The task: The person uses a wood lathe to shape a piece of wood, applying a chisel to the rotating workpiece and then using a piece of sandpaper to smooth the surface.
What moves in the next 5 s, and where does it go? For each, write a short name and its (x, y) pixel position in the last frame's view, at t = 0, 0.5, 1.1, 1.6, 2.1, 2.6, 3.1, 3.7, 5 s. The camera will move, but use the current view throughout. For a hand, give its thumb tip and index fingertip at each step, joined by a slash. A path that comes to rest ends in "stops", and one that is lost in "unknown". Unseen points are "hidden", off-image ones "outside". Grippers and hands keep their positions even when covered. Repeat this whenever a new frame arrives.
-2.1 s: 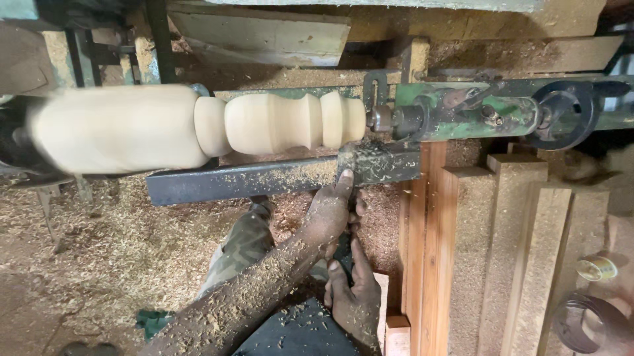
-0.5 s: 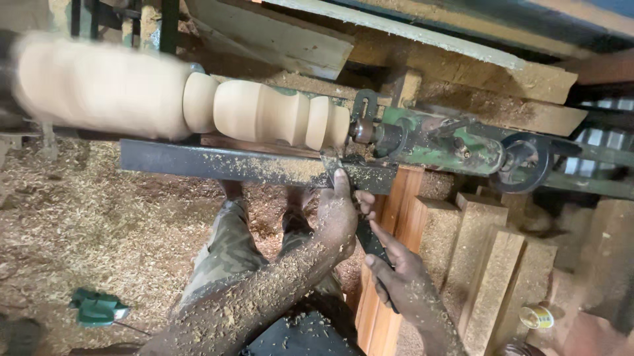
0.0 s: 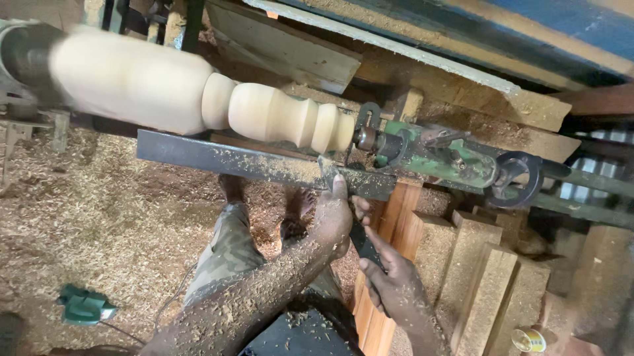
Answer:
narrow round-nosed turning chisel: (355, 229) (334, 230) (287, 233) (277, 219) (282, 216) (288, 218) (313, 222) (284, 217) (289, 216)
left hand: (336, 177)/(358, 203) (336, 181)/(345, 204) (270, 197)/(288, 203) (283, 184)/(290, 205) (287, 177)/(294, 200) (287, 168)/(295, 197) (291, 166)/(309, 182) (285, 182)/(295, 198) (284, 168)/(298, 190)
right hand: (357, 260)/(369, 229) (322, 267)/(345, 236) (273, 279)/(288, 254) (246, 260)/(250, 245) (252, 258)/(252, 248) (265, 251)/(263, 250) (306, 244)/(309, 224) (258, 256)/(249, 255) (270, 246)/(263, 251)

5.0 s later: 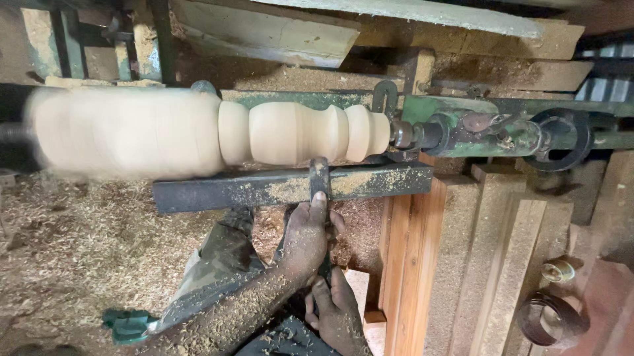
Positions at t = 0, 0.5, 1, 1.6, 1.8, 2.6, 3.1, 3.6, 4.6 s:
narrow round-nosed turning chisel: (322, 232) (339, 241) (335, 235) (260, 279) (180, 286) outside hidden hidden hidden
wide flat steel chisel: hidden hidden hidden hidden hidden hidden outside (343, 257) (358, 219)
left hand: (316, 196)/(335, 216) (314, 193)/(336, 213) (301, 214)/(321, 212) (126, 320)/(160, 303) (121, 341)/(150, 331) outside outside outside (341, 214)/(355, 226)
right hand: (317, 276)/(309, 281) (341, 273)/(338, 276) (348, 284)/(342, 267) (272, 343)/(276, 307) (179, 348)/(176, 307) outside outside (329, 297)/(330, 284) (375, 242)/(366, 241)

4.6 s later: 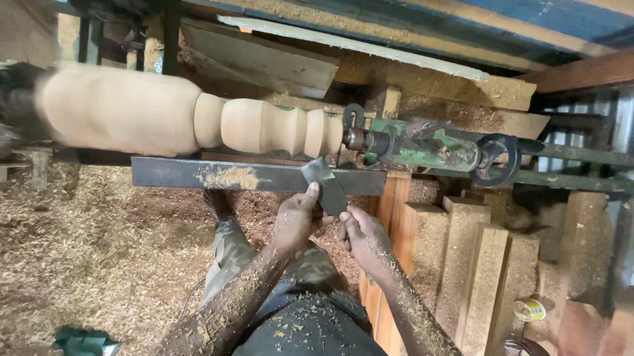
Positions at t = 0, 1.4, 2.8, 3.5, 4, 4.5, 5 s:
left hand: (312, 185)/(327, 201) (311, 182)/(322, 201) (311, 180)/(323, 202) (311, 179)/(322, 200) (312, 182)/(320, 209) (314, 186)/(309, 220) (313, 182)/(311, 215)
right hand: (344, 214)/(338, 217) (341, 214)/(334, 211) (341, 220)/(337, 209) (341, 216)/(337, 210) (332, 243)/(335, 233) (326, 232)/(329, 231) (316, 237)/(318, 235)

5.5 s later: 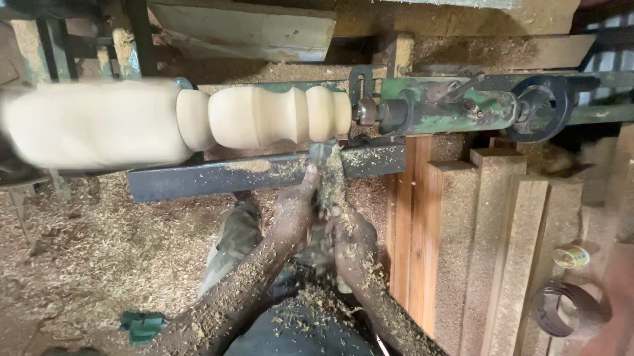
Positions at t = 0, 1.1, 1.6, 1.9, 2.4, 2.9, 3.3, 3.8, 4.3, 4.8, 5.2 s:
wide flat steel chisel: (330, 180) (330, 176) (329, 179) (330, 180) (372, 184) (381, 160) (377, 159) (376, 164) (368, 172) (340, 187) (335, 186)
left hand: (314, 175)/(315, 210) (306, 171)/(331, 180) (310, 170)/(317, 201) (313, 168)/(318, 204) (354, 184)/(364, 195) (361, 164)/(375, 181) (357, 160)/(369, 179) (356, 161)/(367, 181) (351, 169)/(360, 194) (324, 179)/(330, 209) (320, 177)/(324, 212)
right hand: (347, 226)/(335, 219) (352, 203)/(348, 198) (340, 225)/(329, 221) (329, 227)/(316, 235) (380, 217)/(386, 200) (401, 185)/(413, 183) (395, 184)/(406, 182) (386, 191)/(398, 195) (372, 203)/(381, 205) (336, 227)/(338, 227) (331, 229)/(331, 221)

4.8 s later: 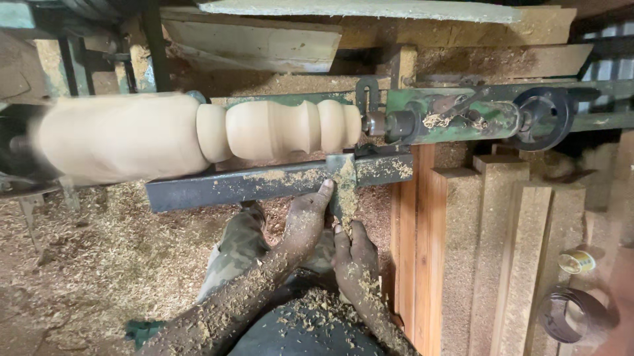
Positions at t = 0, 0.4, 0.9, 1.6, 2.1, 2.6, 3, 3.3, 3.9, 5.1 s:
wide flat steel chisel: (343, 191) (338, 190) (301, 200) (287, 182) (287, 182) (287, 184) (281, 184) (277, 185) (277, 183) (289, 181)
left hand: (327, 183)/(333, 212) (323, 181)/(327, 215) (280, 198)/(300, 210) (284, 197)/(296, 196) (288, 204)/(300, 202) (293, 208)/(302, 202) (280, 204)/(289, 200) (272, 199)/(275, 203) (271, 201)/(281, 205) (291, 197)/(302, 205)
right hand: (339, 230)/(340, 230) (334, 232)/(333, 224) (311, 238)/(312, 236) (314, 228)/(306, 220) (305, 235)/(308, 225) (297, 240)/(292, 225) (311, 226)/(297, 233) (293, 248)/(306, 228) (286, 252)/(305, 219) (304, 247)/(316, 213)

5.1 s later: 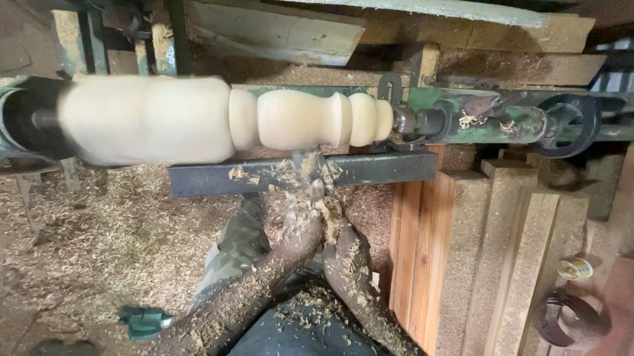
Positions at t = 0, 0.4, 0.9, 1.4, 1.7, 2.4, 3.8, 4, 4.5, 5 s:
wide flat steel chisel: (314, 178) (313, 178) (312, 178) (311, 176) (306, 178) (306, 181) (330, 200) (268, 219) outside outside
left hand: (316, 195)/(324, 203) (312, 193)/(316, 195) (314, 193)/(325, 192) (299, 197)/(312, 189) (273, 213)/(290, 191) (290, 197)/(310, 191) (262, 261)/(263, 246) (219, 294)/(225, 272) outside outside
right hand: (328, 246)/(340, 212) (333, 245)/(334, 238) (332, 241)/(329, 229) (326, 240)/(327, 225) (315, 242)/(317, 228) (306, 232)/(309, 218) (352, 242)/(359, 220) (302, 251)/(306, 226) (118, 334)/(81, 318) outside

